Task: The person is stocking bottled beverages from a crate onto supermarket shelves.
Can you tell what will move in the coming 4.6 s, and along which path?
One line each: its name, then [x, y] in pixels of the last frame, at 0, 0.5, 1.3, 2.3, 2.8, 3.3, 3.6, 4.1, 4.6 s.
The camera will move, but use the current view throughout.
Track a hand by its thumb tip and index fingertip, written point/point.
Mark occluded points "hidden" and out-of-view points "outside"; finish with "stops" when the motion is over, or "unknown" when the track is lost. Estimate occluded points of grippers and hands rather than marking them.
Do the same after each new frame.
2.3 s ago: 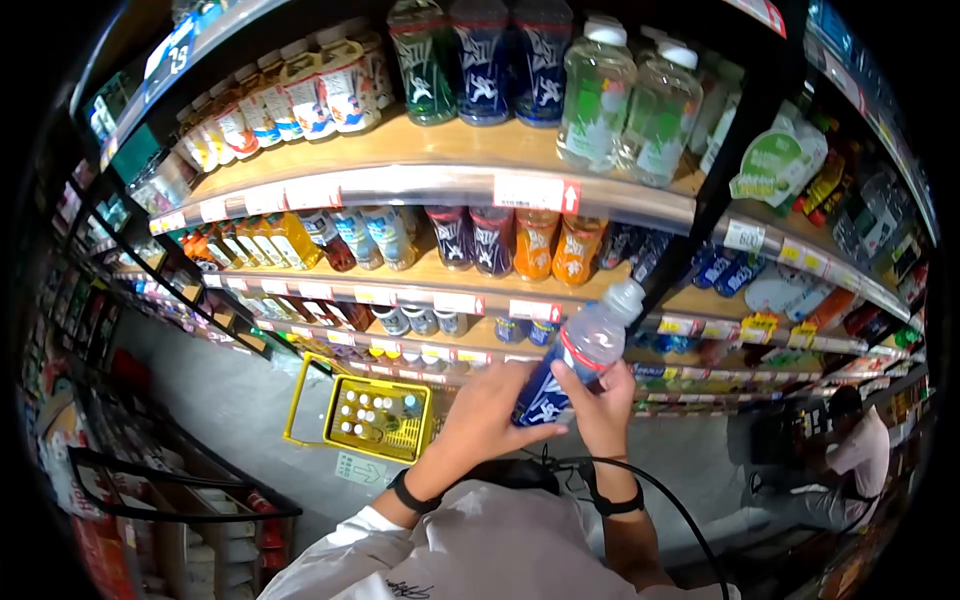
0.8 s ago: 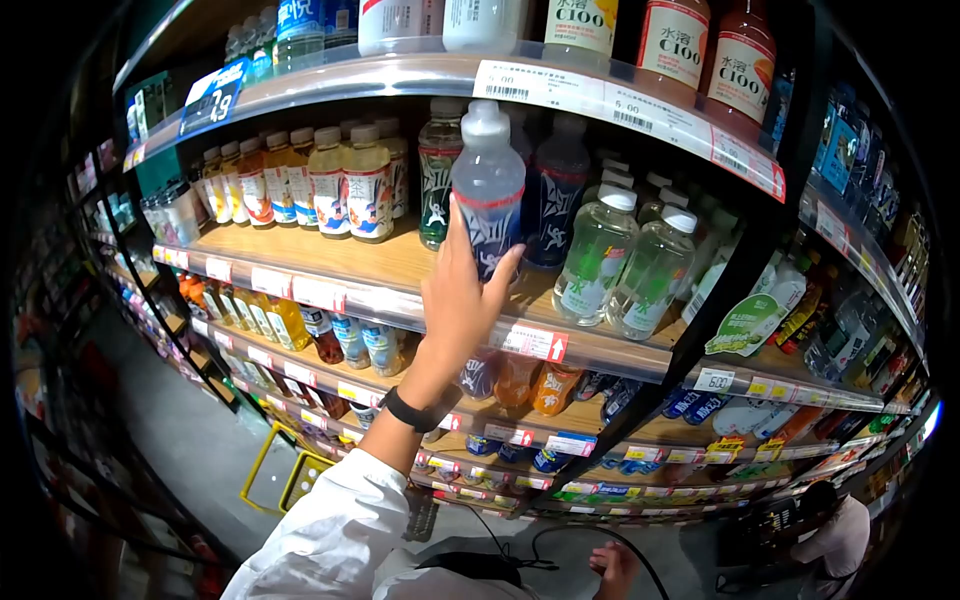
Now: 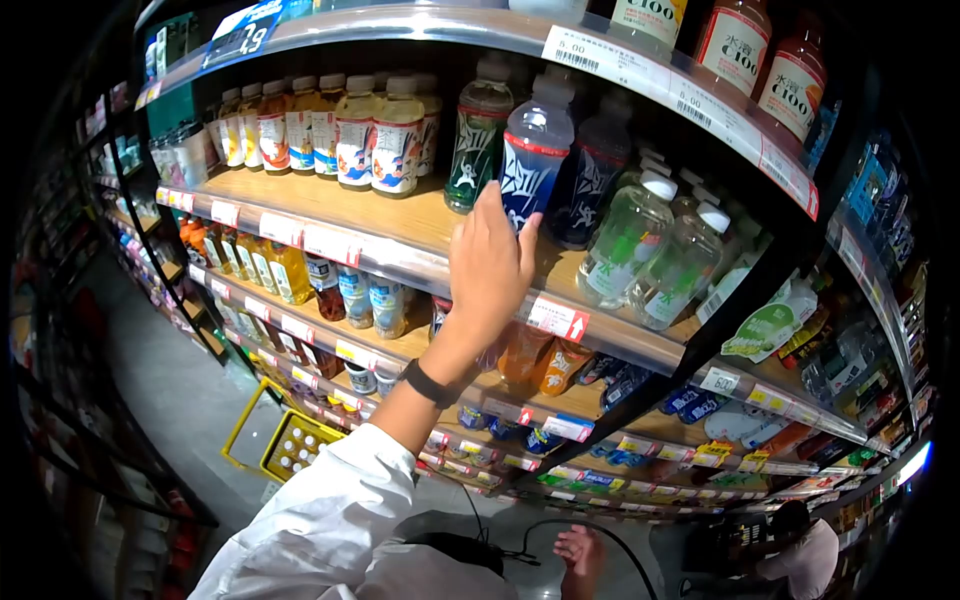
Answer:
green sports drink bottle: hidden hidden [306, 454] [297, 449] [299, 413] [307, 410] [320, 349] [438, 162] [445, 152]
left hand: [537, 213]/[494, 179] [428, 359]/[406, 327] [334, 511]/[325, 509] [292, 455]/[286, 445] [272, 381]/[282, 376] [279, 415]/[291, 362] [267, 400]/[272, 368] [235, 380]/[243, 374] [231, 375]/[239, 374]
right hand: [584, 526]/[576, 523] [564, 531]/[555, 529] [365, 467]/[370, 464] [351, 481]/[359, 469] [301, 448]/[315, 429] [280, 434]/[297, 403] [284, 312]/[339, 291] [393, 186]/[425, 169] [406, 168]/[473, 150]

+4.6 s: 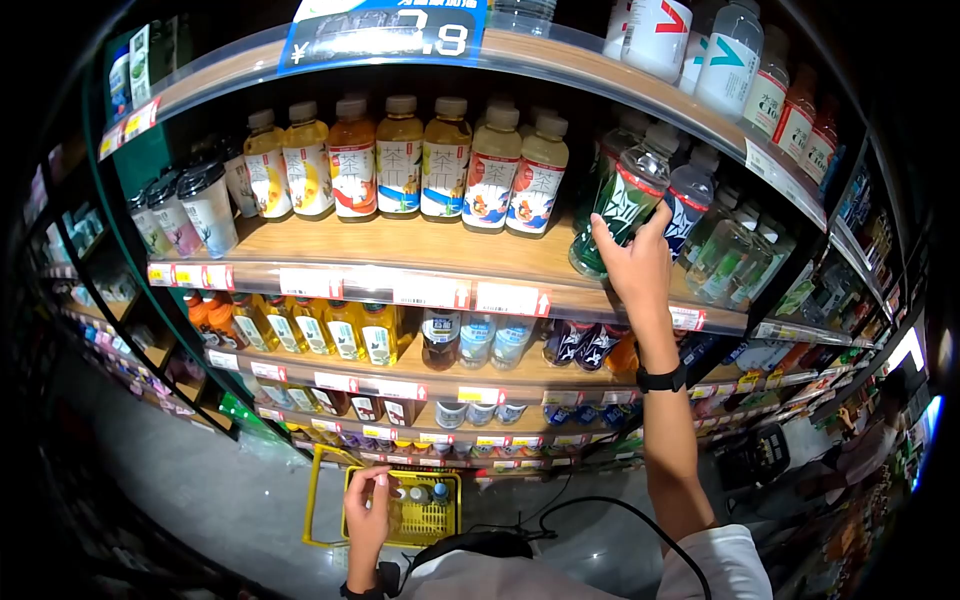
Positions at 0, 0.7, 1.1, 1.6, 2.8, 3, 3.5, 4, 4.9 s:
blue sports drink bottle with clear cap: hidden hidden hidden hidden [409, 503] [412, 516] [477, 494] [680, 422] [731, 267]
left hand: [384, 473]/[387, 467] [389, 462]/[395, 467] [391, 467]/[397, 472] [366, 468]/[373, 475] [408, 503]/[407, 512] [401, 513]/[400, 524] [448, 500]/[441, 495] [707, 434]/[692, 395] [676, 292]/[678, 281]
right hand: [595, 219]/[644, 202] [605, 235]/[649, 215] [608, 235]/[648, 216] [584, 248]/[624, 231] [599, 239]/[609, 230] [624, 233]/[635, 226] [515, 473]/[496, 423] [652, 453]/[664, 394] [708, 277]/[718, 262]

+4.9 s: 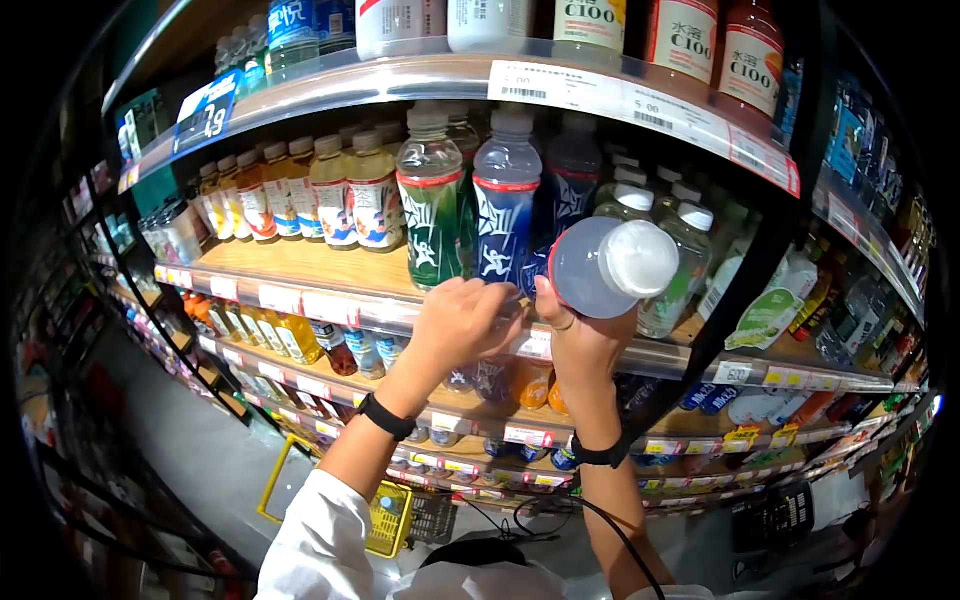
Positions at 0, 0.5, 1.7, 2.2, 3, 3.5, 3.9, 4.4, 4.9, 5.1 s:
blue sports drink bottle with clear cap: [597, 270] [585, 207] [561, 207] [553, 238] stops
dark blue bottle with light blue cap: [388, 504] [388, 504] [388, 504] [388, 504] [388, 504] [384, 507] [370, 505] [444, 498] [605, 461] [613, 443]
left hand: [518, 309]/[509, 293] [517, 305]/[526, 253] [512, 305]/[516, 286] [448, 418]/[448, 405] [382, 509]/[373, 513] [384, 506]/[378, 504] [342, 506]/[353, 511] [427, 509]/[428, 470] [520, 524]/[530, 487] [504, 518]/[510, 489]
right hand: [527, 283]/[567, 263] [537, 220]/[633, 196] [541, 297]/[550, 251] [521, 326]/[521, 301] [488, 346]/[510, 324] [482, 352]/[499, 324] [452, 414]/[461, 384] [471, 511]/[463, 462] [592, 451]/[623, 429] [595, 431]/[636, 412]

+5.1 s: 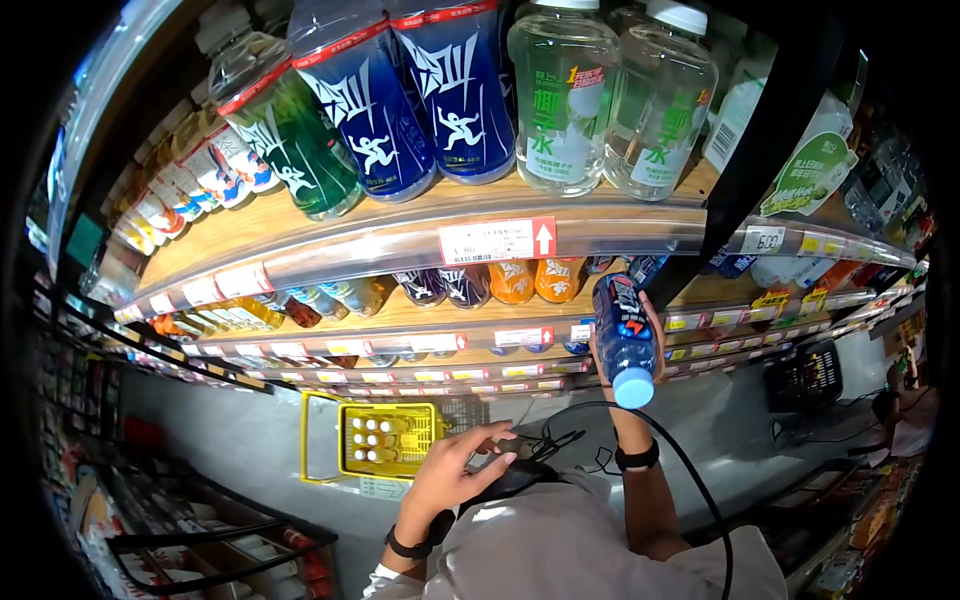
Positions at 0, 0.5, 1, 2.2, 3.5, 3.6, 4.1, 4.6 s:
dark blue bottle with light blue cap: [624, 337] [623, 286] [614, 293] hidden hidden hidden hidden hidden
pale tea bottle with red and white label: [386, 428] [386, 428] [386, 428] [386, 428] [374, 467] [371, 470] [329, 475] [304, 467]
yellow tea bottle with green grape label: [374, 426] [374, 426] [374, 426] [374, 426] [374, 426] [375, 428] [386, 443] [460, 511]
left hand: [508, 455]/[507, 420] [468, 437]/[446, 399] [488, 430]/[475, 394] [329, 458]/[330, 459] [355, 461]/[364, 459] [351, 464]/[361, 463] [298, 471]/[322, 464] [280, 466]/[293, 459]
right hand: [599, 326]/[646, 298] [586, 291]/[627, 274] [582, 289]/[632, 270] [399, 458]/[405, 445] [369, 433]/[361, 424] [374, 432]/[364, 424] [381, 448]/[388, 437] [457, 507]/[468, 500]

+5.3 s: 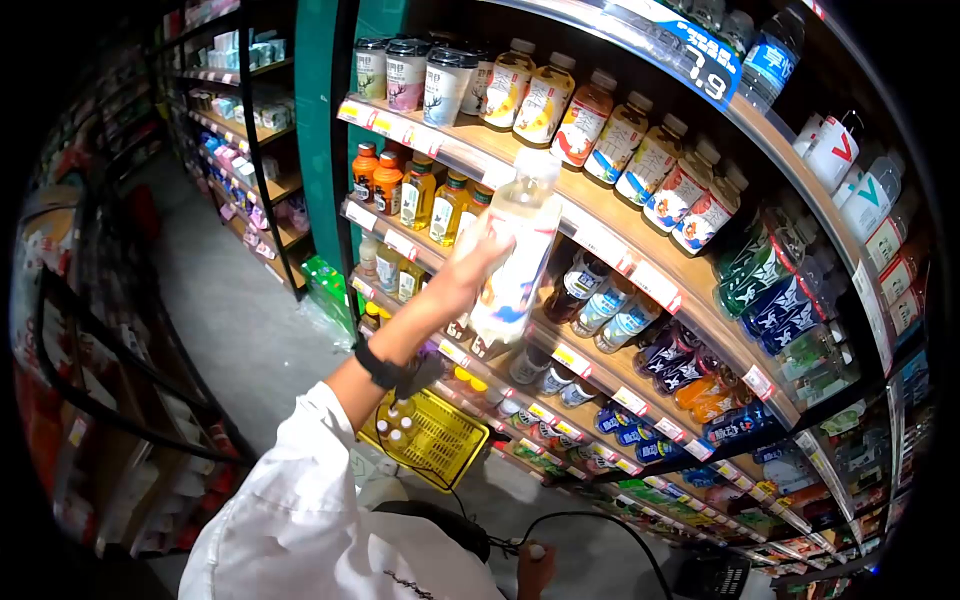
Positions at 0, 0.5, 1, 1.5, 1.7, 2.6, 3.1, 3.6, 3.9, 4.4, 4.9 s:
pale tea bottle with red and white label: [514, 252] [504, 127] [531, 106] [536, 110] [542, 113] [548, 115] [558, 123] [557, 149] [603, 174] [711, 233] [715, 239]
yellow tea bottle with green grape label: [535, 553] [517, 547] [569, 470] [689, 217] [651, 157] [606, 147] stops
left hand: [507, 231]/[528, 218] [485, 91]/[497, 99] [537, 101]/[520, 77] [536, 100]/[531, 82] [536, 99]/[533, 82] [537, 95]/[536, 85] [538, 111]/[539, 93] [532, 152]/[539, 97] [524, 183]/[555, 123] [545, 179]/[536, 156] [541, 167]/[528, 158]
right hand: [525, 543]/[539, 548] [506, 535]/[520, 536] [574, 469]/[589, 468] [744, 198]/[758, 192] [669, 132]/[694, 120] [622, 101]/[640, 109] [620, 109]/[646, 128] [495, 123]/[546, 93] [553, 143]/[598, 121] [686, 202]/[720, 195] [693, 203]/[724, 217]

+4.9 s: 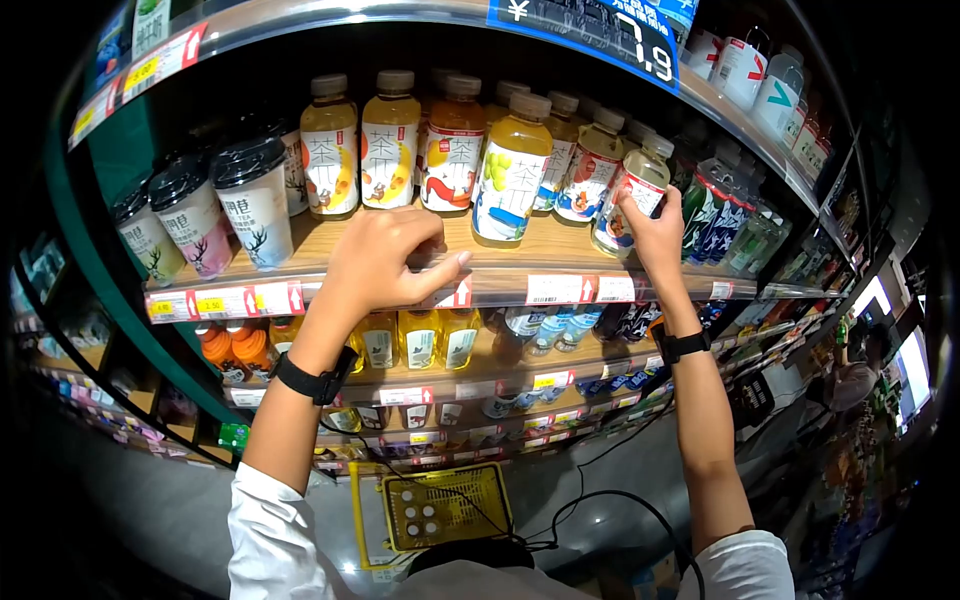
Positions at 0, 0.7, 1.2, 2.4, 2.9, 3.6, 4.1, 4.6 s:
yellow tea bottle with blue and white label: [429, 511] [429, 511] [429, 511] [429, 511] [437, 514] [453, 519] [534, 515] [594, 429]
left hand: [456, 253]/[428, 248] [443, 234]/[424, 241] [451, 243]/[446, 218] [441, 527]/[424, 527] unknown
right hand: [620, 187]/[647, 178] [622, 207]/[657, 192] [626, 208]/[670, 193] [546, 302]/[552, 287] unknown

